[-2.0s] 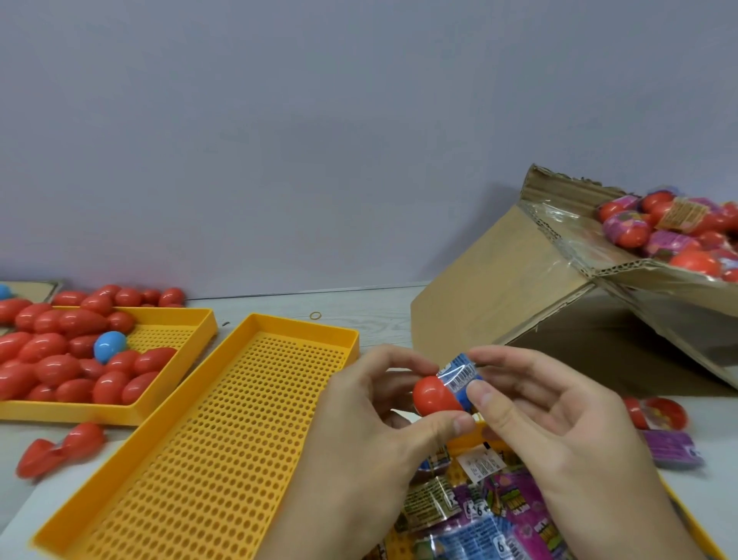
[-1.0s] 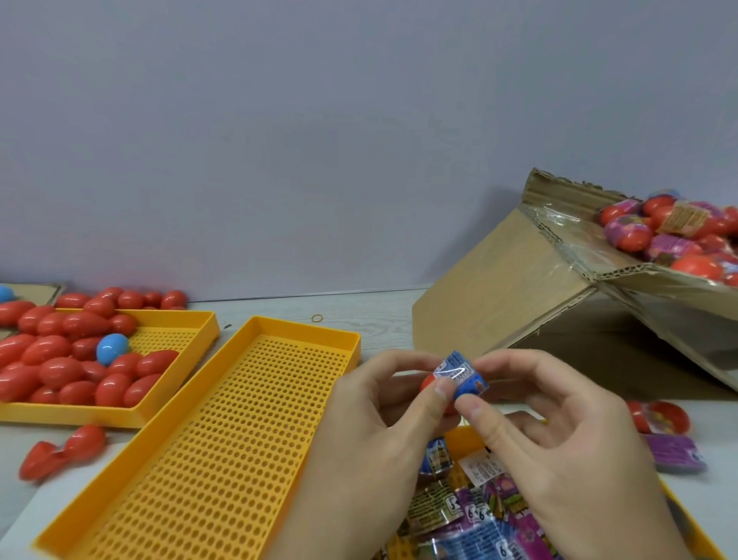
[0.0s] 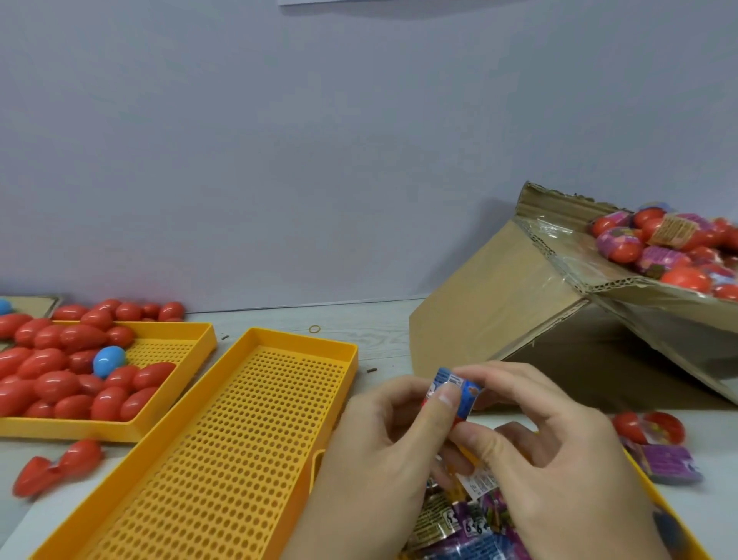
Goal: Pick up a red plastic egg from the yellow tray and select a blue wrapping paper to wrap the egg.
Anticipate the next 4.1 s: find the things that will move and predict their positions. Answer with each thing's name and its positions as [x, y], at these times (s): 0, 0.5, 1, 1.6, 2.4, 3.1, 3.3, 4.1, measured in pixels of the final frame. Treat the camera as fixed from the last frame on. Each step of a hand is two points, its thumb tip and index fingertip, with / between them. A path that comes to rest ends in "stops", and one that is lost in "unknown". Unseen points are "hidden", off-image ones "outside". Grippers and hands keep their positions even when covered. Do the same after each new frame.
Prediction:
red plastic egg: [450, 408] [458, 415] [442, 413] [462, 415] [461, 396] [482, 390] [483, 388] [452, 421]
blue wrapper sleeve: [457, 393] [459, 394] [444, 401] [468, 407] [460, 392] [479, 395] [481, 394] [457, 408]
left hand: [467, 373]/[476, 392] [472, 387]/[484, 405] [483, 408]/[494, 412] [464, 383]/[492, 404] [492, 404]/[498, 405] [484, 393]/[494, 369] [485, 391]/[497, 373] [466, 372]/[489, 392]
right hand: [441, 438]/[444, 379] [438, 461]/[434, 393] [448, 459]/[422, 401] [424, 469]/[433, 386] [463, 429]/[449, 380] [446, 432]/[458, 377] [460, 437]/[458, 376] [444, 455]/[421, 385]

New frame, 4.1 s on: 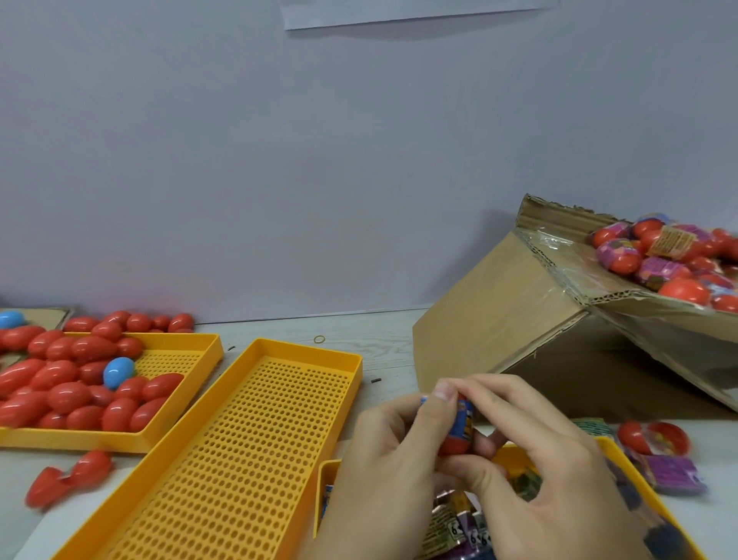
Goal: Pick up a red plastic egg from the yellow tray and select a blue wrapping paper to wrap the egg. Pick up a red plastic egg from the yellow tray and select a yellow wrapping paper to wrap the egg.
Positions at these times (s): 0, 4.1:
left hand: [469, 384]/[492, 403] [197, 314]/[185, 307]
right hand: [448, 466]/[425, 397] [433, 437]/[420, 459]

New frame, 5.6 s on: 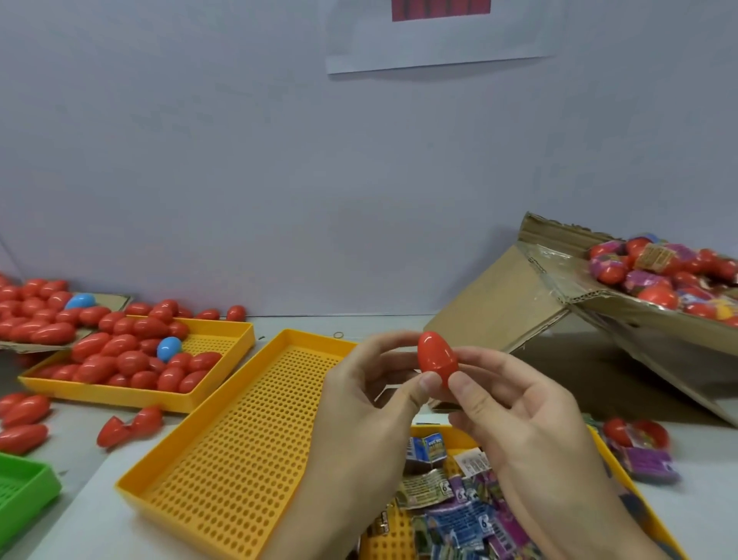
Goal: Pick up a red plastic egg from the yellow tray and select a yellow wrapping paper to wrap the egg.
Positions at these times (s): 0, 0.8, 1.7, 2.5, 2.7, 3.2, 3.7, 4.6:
red plastic egg: [437, 358] [440, 364] [338, 373] [358, 377] [361, 380] [391, 405] [391, 406] [387, 412]
yellow wrapper sleeve: [423, 488] [423, 488] [423, 488] [407, 492] [424, 469] [448, 402] [451, 408] [436, 413]
left hand: [447, 374]/[448, 340] [445, 352]/[469, 357] [367, 362]/[342, 352] [386, 371]/[370, 357] [388, 383]/[384, 357] [463, 394]/[454, 401] [471, 406]/[455, 416] [437, 402]/[435, 419]
right hand: [456, 389]/[443, 352] [433, 395]/[446, 355] [420, 420]/[416, 421] [386, 485]/[387, 488] [409, 450]/[407, 458] [462, 375]/[441, 378] [455, 392]/[434, 377] [458, 390]/[448, 353]

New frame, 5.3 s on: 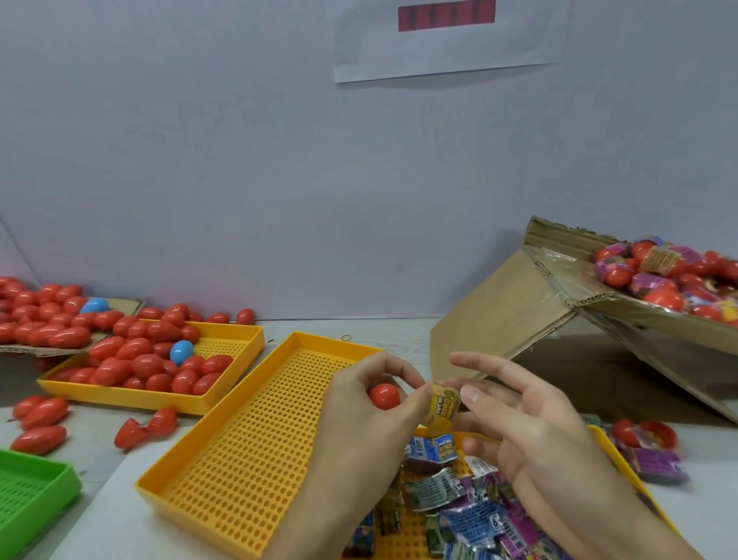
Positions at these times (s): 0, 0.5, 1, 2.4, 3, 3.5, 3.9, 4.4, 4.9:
red plastic egg: [385, 397] [400, 408] [390, 404] [386, 406] [390, 407] [416, 390] [427, 392] [434, 399] [424, 391]
yellow wrapper sleeve: [442, 408] [468, 394] [446, 389] [441, 428] [449, 425] [485, 380] [463, 383] [453, 385] [443, 383]
left hand: [436, 385]/[430, 393] [450, 392]/[465, 392] [435, 393]/[443, 401] [431, 411]/[444, 419] [447, 405]/[452, 417] [438, 403]/[430, 381] [447, 404]/[430, 380] [456, 408]/[453, 396] [451, 397]/[439, 381]
right hand: [462, 396]/[447, 358] [478, 403]/[470, 344] [461, 407]/[454, 361] [447, 413]/[423, 438] [437, 429]/[431, 430] [494, 365]/[480, 370] [478, 370]/[466, 374] [466, 385]/[459, 384] [455, 398]/[447, 394]

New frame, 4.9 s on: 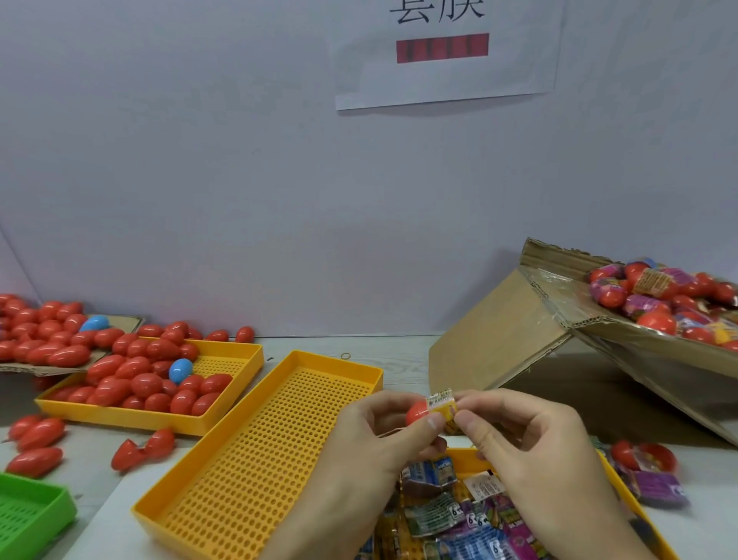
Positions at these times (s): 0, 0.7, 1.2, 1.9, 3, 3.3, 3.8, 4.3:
red plastic egg: [423, 413] [424, 414] [436, 425] [431, 424] [446, 414] [442, 420] [433, 418] [445, 414]
yellow wrapper sleeve: [442, 405] [451, 410] [460, 416] [451, 420] [451, 402] [444, 402] [435, 404] [451, 400]
left hand: [450, 420]/[437, 403] [458, 430]/[440, 402] [470, 454]/[445, 409] [463, 447]/[457, 407] [451, 397]/[445, 398] [447, 394]/[449, 388] [459, 402]/[469, 415] [434, 387]/[463, 397]
right hand: [454, 420]/[446, 417] [471, 411]/[451, 411] [474, 409]/[455, 383] [459, 419]/[446, 416] [422, 444]/[444, 396] [416, 453]/[430, 397] [430, 452]/[428, 397] [429, 444]/[435, 382]

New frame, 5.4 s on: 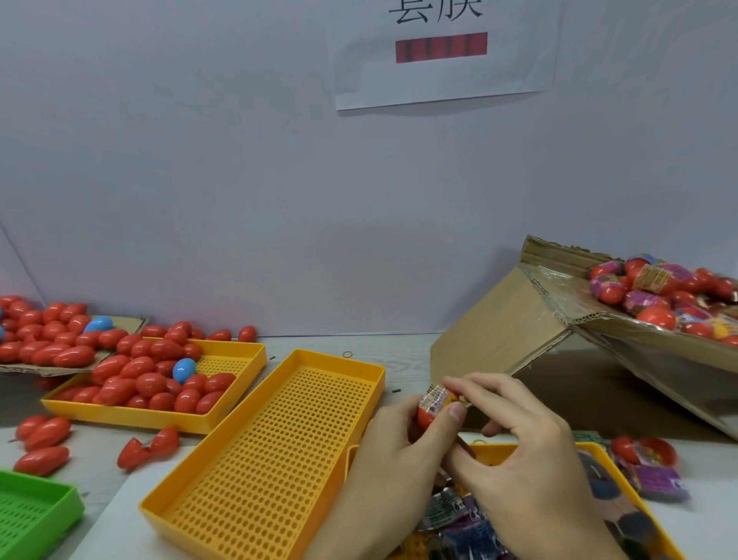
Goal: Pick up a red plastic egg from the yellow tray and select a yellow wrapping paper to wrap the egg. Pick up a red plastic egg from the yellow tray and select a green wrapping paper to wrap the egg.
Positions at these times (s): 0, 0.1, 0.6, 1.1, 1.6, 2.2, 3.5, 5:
red plastic egg: [434, 411] [437, 403] [437, 406] [432, 415] [434, 410] [452, 413] hidden hidden
yellow wrapper sleeve: [437, 401] [442, 394] [435, 398] [427, 411] [431, 408] [455, 410] hidden hidden
left hand: [467, 394]/[469, 419] [455, 388]/[475, 403] [455, 389]/[478, 405] [461, 399]/[478, 441] [465, 399]/[490, 417] [448, 390]/[469, 406] [236, 346]/[235, 349] [390, 357]/[430, 389]
right hand: [435, 444]/[439, 383] [433, 437]/[437, 378] [434, 441]/[435, 380] [428, 450]/[424, 390] [429, 447]/[428, 385] [437, 438]/[432, 381] [436, 440]/[422, 438] [439, 471]/[429, 480]

